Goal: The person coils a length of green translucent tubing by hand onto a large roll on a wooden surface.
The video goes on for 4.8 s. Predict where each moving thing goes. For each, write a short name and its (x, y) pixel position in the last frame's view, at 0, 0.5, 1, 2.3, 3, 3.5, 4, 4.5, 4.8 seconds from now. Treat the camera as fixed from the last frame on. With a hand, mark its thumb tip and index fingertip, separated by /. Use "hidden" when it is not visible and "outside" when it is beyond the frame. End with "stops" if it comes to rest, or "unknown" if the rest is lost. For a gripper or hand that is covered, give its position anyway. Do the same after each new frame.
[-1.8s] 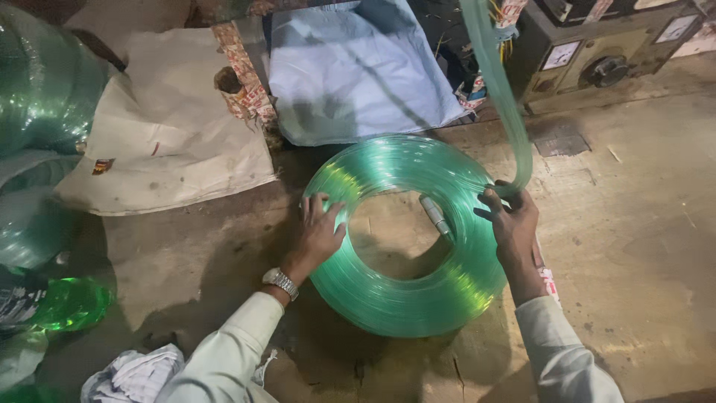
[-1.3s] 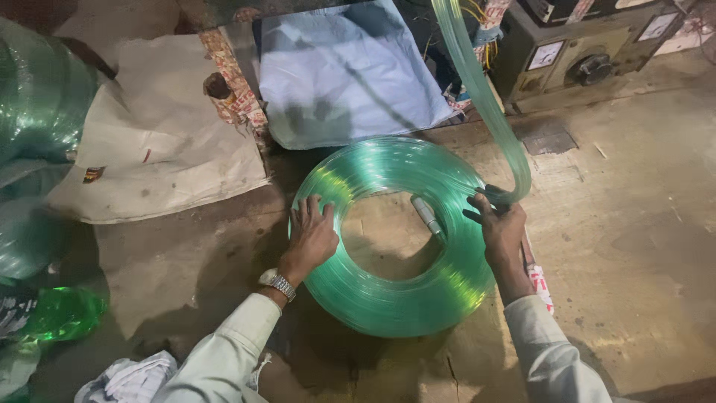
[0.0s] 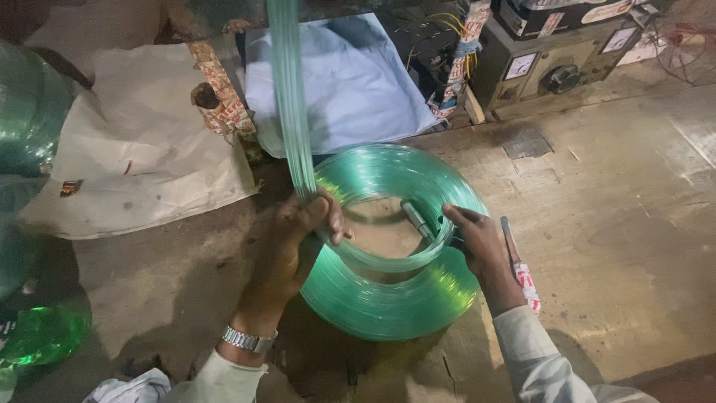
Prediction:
green translucent tubing: (364, 260) (355, 250) (348, 246) (332, 245) (330, 241) (332, 244) (332, 246) (326, 202) (321, 191)
left hand: (323, 203)/(340, 211) (330, 210)/(323, 192) (322, 207)/(324, 181) (324, 216)/(319, 209) (327, 220)/(316, 206) (329, 221)/(315, 207) (329, 223)/(316, 206) (329, 225)/(317, 206) (327, 226)/(324, 204)
right hand: (443, 207)/(447, 208) (446, 219)/(460, 211) (447, 224)/(460, 208) (424, 284)/(418, 276) (407, 286)/(401, 277) (403, 282)/(399, 281) (365, 282)/(364, 269) (369, 266)/(365, 256) (364, 163)/(362, 144)

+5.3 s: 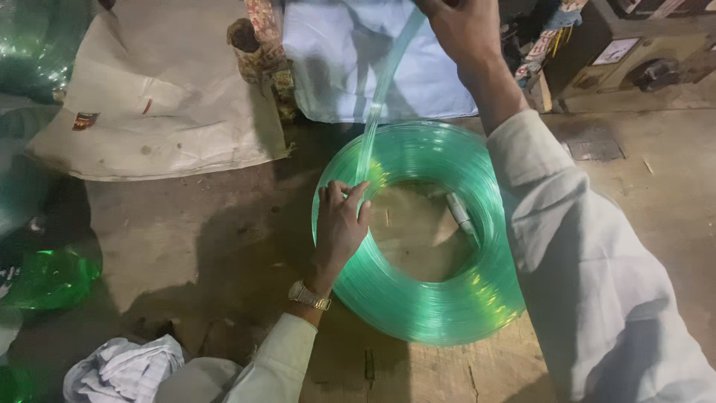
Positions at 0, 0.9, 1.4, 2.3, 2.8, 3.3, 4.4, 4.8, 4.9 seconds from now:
green translucent tubing: (365, 157) (426, 139) (453, 139) (501, 175) (510, 189) (509, 193) (437, 274) (407, 262) (406, 262)
left hand: (367, 203)/(366, 182) (367, 204)/(374, 189) (371, 173)/(382, 162) (378, 183)/(391, 177) (398, 260)/(381, 257) (406, 258)/(386, 256) (471, 265)/(485, 272) (415, 228)/(411, 200) (411, 227)/(409, 201)
right hand: outside/(444, 4) (575, 92)/(580, 87) (563, 121)/(574, 121) (561, 178)/(568, 171) (551, 195)/(561, 192) (551, 204)/(561, 199) (517, 218)/(504, 218) (494, 224)/(503, 221) (495, 225)/(504, 224)

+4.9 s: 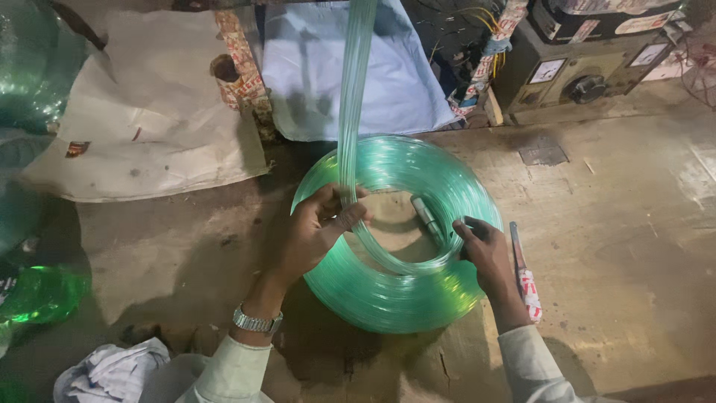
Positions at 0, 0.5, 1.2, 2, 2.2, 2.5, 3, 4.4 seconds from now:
green translucent tubing: (375, 252) (369, 255) (364, 265) (347, 249) (349, 249) (354, 258) (348, 254) (334, 170)
left hand: (367, 209)/(367, 191) (356, 216)/(360, 205) (353, 226)/(360, 227) (326, 201)/(339, 207) (330, 204)/(343, 206) (339, 209)/(353, 211) (332, 201)/(337, 203) (338, 205)/(339, 191)
right hand: (454, 219)/(464, 220) (453, 225)/(465, 218) (452, 232)/(466, 220) (448, 233)/(465, 222) (449, 233)/(467, 222) (452, 230)/(470, 222) (448, 230)/(466, 223) (382, 44)/(389, 40)

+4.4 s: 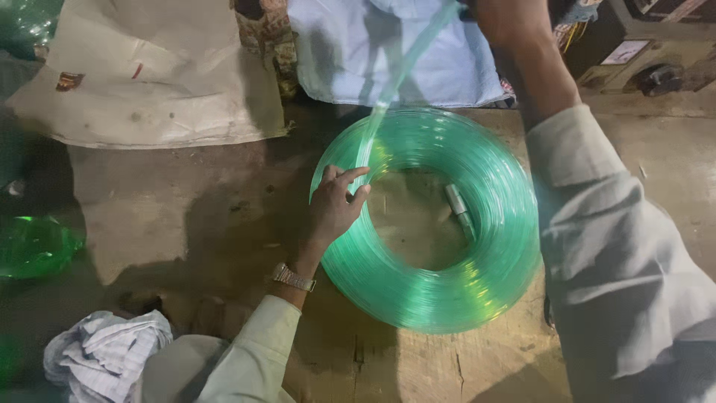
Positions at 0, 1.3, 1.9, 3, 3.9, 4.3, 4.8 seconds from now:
green translucent tubing: (367, 148) (448, 133) (467, 150) (502, 184) (571, 231) (516, 251) (432, 252)
left hand: (365, 187)/(367, 171) (360, 185)/(368, 171) (361, 185)/(368, 171) (353, 187)/(368, 174) outside (663, 176)/(636, 124) (472, 206)/(483, 163)
right hand: outside (557, 112)/(579, 118) (547, 148)/(570, 159) (526, 197)/(551, 198) (530, 244)/(527, 241) (542, 226)/(529, 227) (529, 218)/(521, 214)

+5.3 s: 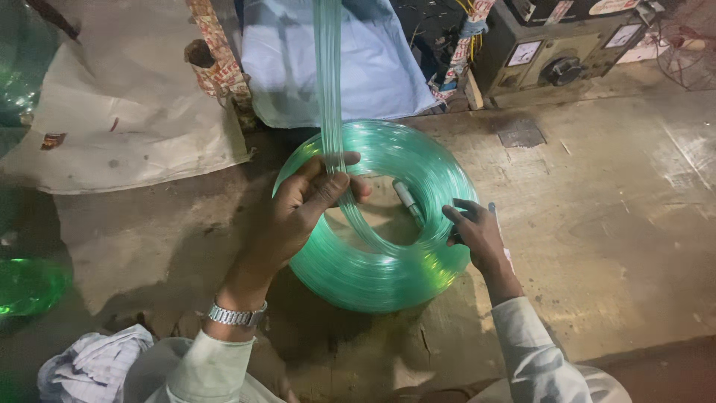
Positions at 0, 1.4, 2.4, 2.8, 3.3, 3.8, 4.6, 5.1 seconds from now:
green translucent tubing: (367, 233) (337, 249) (308, 227) (308, 225) (308, 219) (308, 214) (310, 170) (302, 160)
left hand: (342, 175)/(357, 154) (310, 209)/(331, 200) (301, 187)/(301, 171) (299, 187)/(299, 172) (302, 189)/(300, 178) (303, 189)/(299, 179) (307, 190)/(300, 174) (307, 192)/(308, 176)
right hand: (443, 205)/(454, 203) (428, 246)/(448, 223) (372, 276)/(373, 256) (362, 282)/(356, 267) (354, 280)/(347, 262) (354, 281)/(346, 261) (388, 159)/(387, 136) (357, 41)/(366, 34)

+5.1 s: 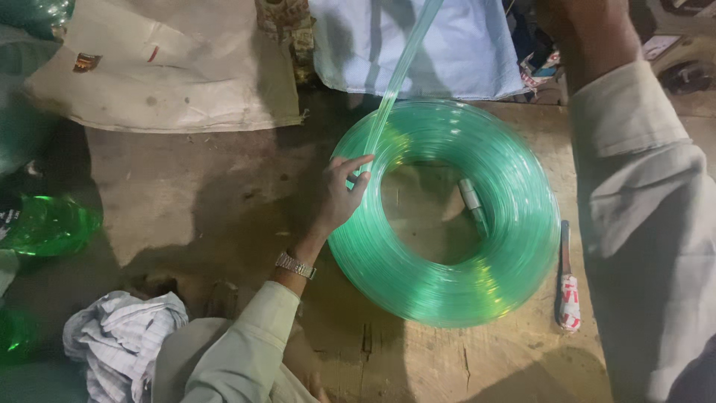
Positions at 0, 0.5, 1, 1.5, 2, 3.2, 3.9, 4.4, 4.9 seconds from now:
green translucent tubing: (375, 140) (388, 126) (427, 110) (455, 112) (462, 120) (493, 133) (526, 162) (529, 179) (536, 207)
left hand: (366, 174)/(369, 156) (365, 174)/(372, 159) (365, 175)/(374, 160) (364, 173)/(371, 159) (364, 176)/(371, 156) (387, 142)/(406, 133) (383, 144)/(400, 135) (376, 140)/(390, 129) (371, 156)/(385, 138)
right hand: outside outside (591, 1)/(608, 14) (589, 53)/(592, 40) (584, 88)/(591, 86) (585, 131)/(594, 125) (560, 175)/(572, 168) (553, 200)/(562, 192) (549, 229)/(561, 215)

